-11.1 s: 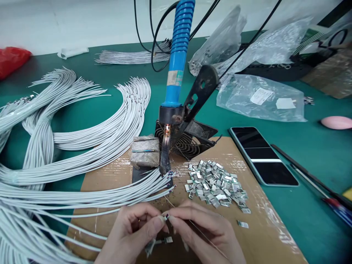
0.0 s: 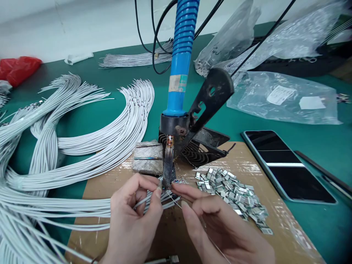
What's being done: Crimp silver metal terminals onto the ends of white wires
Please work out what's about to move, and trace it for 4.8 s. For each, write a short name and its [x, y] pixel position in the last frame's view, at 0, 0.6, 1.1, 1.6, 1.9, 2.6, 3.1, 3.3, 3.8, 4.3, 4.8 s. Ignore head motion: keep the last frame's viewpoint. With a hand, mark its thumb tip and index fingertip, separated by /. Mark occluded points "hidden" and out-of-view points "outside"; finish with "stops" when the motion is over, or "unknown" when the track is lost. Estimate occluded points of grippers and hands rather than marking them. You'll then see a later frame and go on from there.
thin solder wire: hidden [205, 233] [206, 233] [206, 234] [208, 237] [209, 238] stops
left hand: [153, 188]/[156, 198] [156, 190]/[159, 200] [161, 192]/[159, 200] [162, 193]/[159, 202] [162, 193]/[160, 201] stops

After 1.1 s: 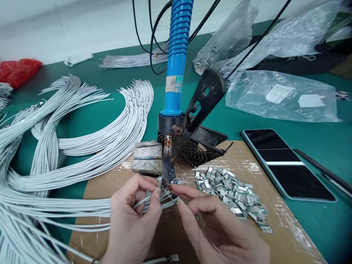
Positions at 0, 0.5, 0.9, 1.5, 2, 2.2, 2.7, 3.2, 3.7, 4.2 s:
thin solder wire: [204, 231] [205, 232] [207, 235] [207, 236] [208, 238] stops

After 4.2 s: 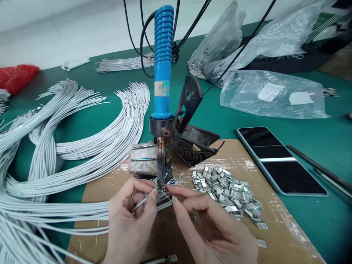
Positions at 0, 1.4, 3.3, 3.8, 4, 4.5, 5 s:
white cable: [89, 232] [87, 231] outside stops
white cable: hidden hidden [62, 232] [79, 242] [90, 249] [83, 253] [84, 255]
small silver terminal: [163, 190] [163, 191] outside stops
small silver terminal: hidden hidden [217, 239] [216, 239] [214, 235] [167, 230] [166, 230]
thin solder wire: [203, 238] [197, 232] [233, 228] outside outside [204, 254] [203, 258]
right hand: [175, 200]/[177, 217] [172, 200]/[174, 213] [236, 213]/[204, 210] [214, 237]/[218, 243] [215, 238]/[217, 238] [170, 230]/[164, 230] [168, 233]/[160, 227]

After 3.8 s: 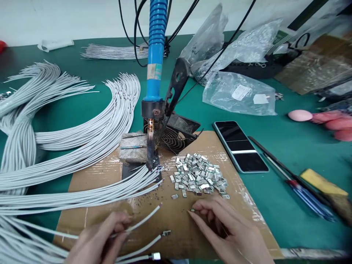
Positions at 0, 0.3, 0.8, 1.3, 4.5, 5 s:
white cable: [67, 227] [79, 230] [73, 233] [74, 234] [73, 228] [73, 230]
small silver terminal: [192, 210] [191, 207] [153, 205] [153, 206] [156, 209] [152, 203]
thin solder wire: [224, 231] [225, 235] [183, 219] [182, 222] [189, 218] [184, 231]
right hand: [191, 209]/[194, 213] [192, 209]/[193, 209] [156, 205]/[151, 206] [154, 207]/[148, 204] [163, 206]/[155, 210] [160, 210]/[149, 194]

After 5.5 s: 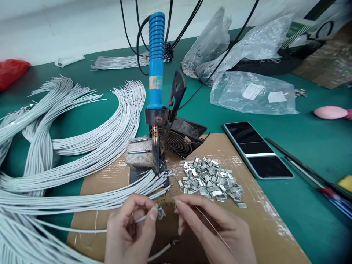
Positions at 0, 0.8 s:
small silver terminal: [175, 205] [163, 205]
thin solder wire: [212, 226] [201, 225]
right hand: [174, 200]/[174, 207] [163, 202]/[162, 211]

